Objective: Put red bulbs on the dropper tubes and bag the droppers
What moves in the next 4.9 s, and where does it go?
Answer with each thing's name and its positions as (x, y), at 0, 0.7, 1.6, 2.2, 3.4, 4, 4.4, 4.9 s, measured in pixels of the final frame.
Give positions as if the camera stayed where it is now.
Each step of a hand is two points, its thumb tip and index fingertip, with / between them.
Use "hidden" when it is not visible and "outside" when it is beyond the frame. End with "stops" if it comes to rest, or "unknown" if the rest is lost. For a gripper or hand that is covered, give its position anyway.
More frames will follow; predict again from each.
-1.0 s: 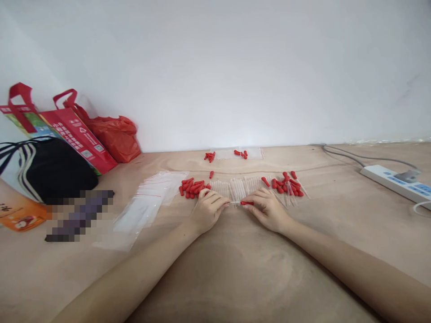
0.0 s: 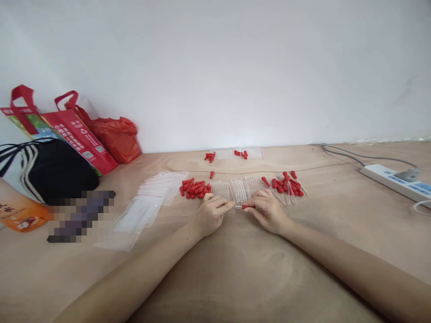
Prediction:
red rubber bulb: (246, 206) (246, 209) (247, 206) (257, 185) hidden hidden hidden hidden
clear glass dropper tube: (235, 206) (235, 209) (235, 206) (241, 195) hidden hidden hidden hidden
left hand: (225, 207)/(236, 206) (227, 211)/(235, 211) (232, 208)/(236, 208) (237, 210)/(238, 200) (248, 191)/(242, 175) (255, 195)/(245, 179) (253, 196)/(245, 182) (253, 189)/(246, 187)
right hand: (246, 209)/(244, 210) (244, 213)/(242, 212) (241, 210)/(241, 209) (250, 188)/(249, 186) (273, 182)/(275, 180) stops

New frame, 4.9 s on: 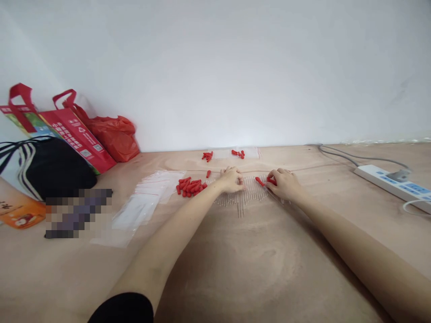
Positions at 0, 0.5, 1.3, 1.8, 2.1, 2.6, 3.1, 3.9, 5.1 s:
red rubber bulb: hidden hidden (272, 175) (260, 182) (248, 200) (244, 207) (243, 210) (244, 214) (252, 182)
clear glass dropper tube: (240, 204) (241, 209) (241, 206) (225, 217) (230, 216) (231, 208) (232, 210) (232, 214) (240, 199)
left hand: (248, 189)/(242, 187) (245, 228)/(245, 202) (241, 210)/(237, 213) (216, 224)/(211, 223) (227, 218)/(221, 217) (225, 209)/(228, 211) (226, 210)/(230, 212) (228, 213)/(231, 216) (230, 211)/(234, 205)
right hand: (267, 182)/(270, 180) (267, 182)/(269, 180) (267, 177)/(270, 177) (253, 184)/(254, 183) (247, 203)/(243, 199) (244, 211)/(239, 210) (242, 214)/(235, 210) (241, 219)/(238, 217) (246, 187)/(246, 177)

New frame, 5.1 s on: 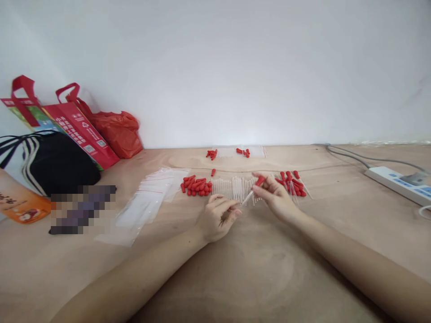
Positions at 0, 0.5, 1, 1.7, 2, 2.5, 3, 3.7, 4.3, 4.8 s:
red rubber bulb: (260, 181) (275, 176) (276, 178) (280, 176) stops
clear glass dropper tube: (247, 198) hidden hidden hidden (287, 193) stops
clear glass dropper tube: hidden hidden hidden hidden hidden hidden (236, 191) (232, 204) (235, 206) (237, 208)
glass dropper with red bulb: (267, 181) (267, 181) (268, 181) (270, 181) (276, 180) stops
left hand: (239, 211)/(242, 205) (240, 214)/(241, 214) (240, 214)/(241, 215) (237, 203)/(236, 199) (241, 185)/(233, 183) (237, 184)/(232, 186) (237, 191)/(236, 195) (227, 204)/(229, 206) (227, 206)/(236, 205) (229, 209)/(238, 208)
right hand: (255, 187)/(254, 176) (274, 179)/(276, 173) (275, 180)/(277, 176) (274, 179)/(277, 183) (293, 173)/(296, 176) (296, 182)/(303, 186) (297, 180)/(301, 184) (251, 205)/(245, 201) (245, 212)/(239, 208) (246, 214)/(241, 212)

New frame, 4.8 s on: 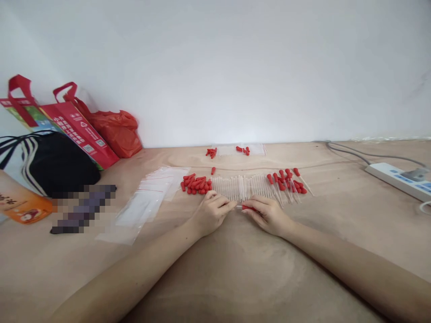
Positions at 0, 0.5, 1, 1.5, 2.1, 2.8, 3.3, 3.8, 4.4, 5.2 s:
red rubber bulb: (246, 207) (243, 210) (242, 211) (244, 207) (252, 199) (298, 168) hidden hidden hidden hidden
clear glass dropper tube: (236, 206) (236, 210) (237, 211) (237, 208) (238, 204) (306, 184) hidden hidden hidden hidden
red rubber bulb: hidden hidden hidden hidden hidden hidden hidden hidden (283, 174) (249, 199)
left hand: (229, 207)/(237, 206) (234, 210)/(238, 209) (233, 210)/(237, 212) (236, 209)/(237, 209) (235, 207)/(234, 208) (237, 210)/(237, 208) (237, 210)/(237, 209) (244, 188)/(237, 184) (245, 182)/(238, 184) (228, 200)/(230, 201)
right hand: (246, 212)/(241, 210) (245, 213)/(242, 211) (241, 212)/(241, 213) (243, 211)/(241, 208) (247, 207)/(247, 194) (295, 171)/(296, 169) (296, 178)/(305, 180) (299, 181)/(309, 186) (281, 183)/(289, 185) (248, 203)/(244, 201)

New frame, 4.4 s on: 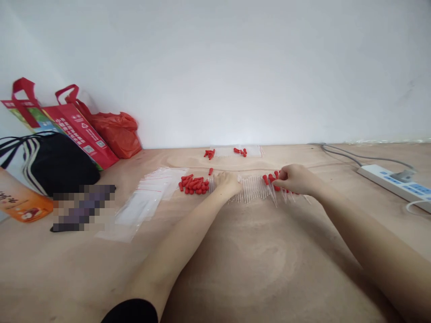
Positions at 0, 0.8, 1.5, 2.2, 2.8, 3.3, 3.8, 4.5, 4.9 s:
red rubber bulb: (277, 175) (244, 199) (244, 203) (243, 209) (242, 208) (250, 185) (297, 171) hidden hidden
clear glass dropper tube: hidden (229, 200) (232, 202) (232, 207) (232, 207) (235, 196) (304, 186) hidden hidden
left hand: (241, 182)/(235, 185) (224, 200)/(226, 201) (221, 202)/(232, 203) (221, 205)/(230, 205) (223, 206)/(230, 207) (233, 212)/(236, 198) (230, 209)/(233, 203) (229, 207)/(230, 206) (227, 203)/(227, 203)
right hand: (275, 183)/(283, 186) (243, 203)/(239, 201) (242, 208)/(238, 207) (240, 213)/(239, 212) (237, 212)/(237, 211) (244, 191)/(244, 188) (292, 176)/(297, 172) (296, 186)/(303, 189) (297, 189)/(304, 193)

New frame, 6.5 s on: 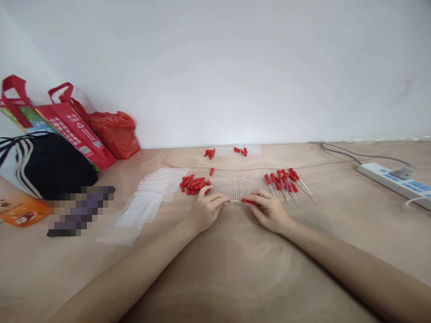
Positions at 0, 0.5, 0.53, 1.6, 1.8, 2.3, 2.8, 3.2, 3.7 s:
red rubber bulb: (248, 201) (246, 204) (246, 205) (246, 213) (246, 213) (245, 213) (249, 197) (293, 152) (293, 174)
clear glass dropper tube: (232, 201) (235, 203) (235, 204) (236, 211) (236, 211) (235, 212) (236, 203) (292, 175) (302, 190)
left hand: (226, 202)/(230, 201) (226, 205)/(235, 204) (226, 205)/(236, 204) (226, 209)/(235, 209) (226, 210)/(234, 211) (228, 211)/(236, 212) (234, 207)/(238, 202) (234, 208)/(234, 191) (233, 209)/(236, 198)
right hand: (251, 205)/(241, 200) (245, 208)/(238, 204) (245, 209)/(238, 205) (243, 217)/(240, 214) (242, 217)/(240, 215) (241, 217)/(239, 215) (240, 204)/(241, 200) (284, 163)/(284, 159) (291, 178)/(294, 174)

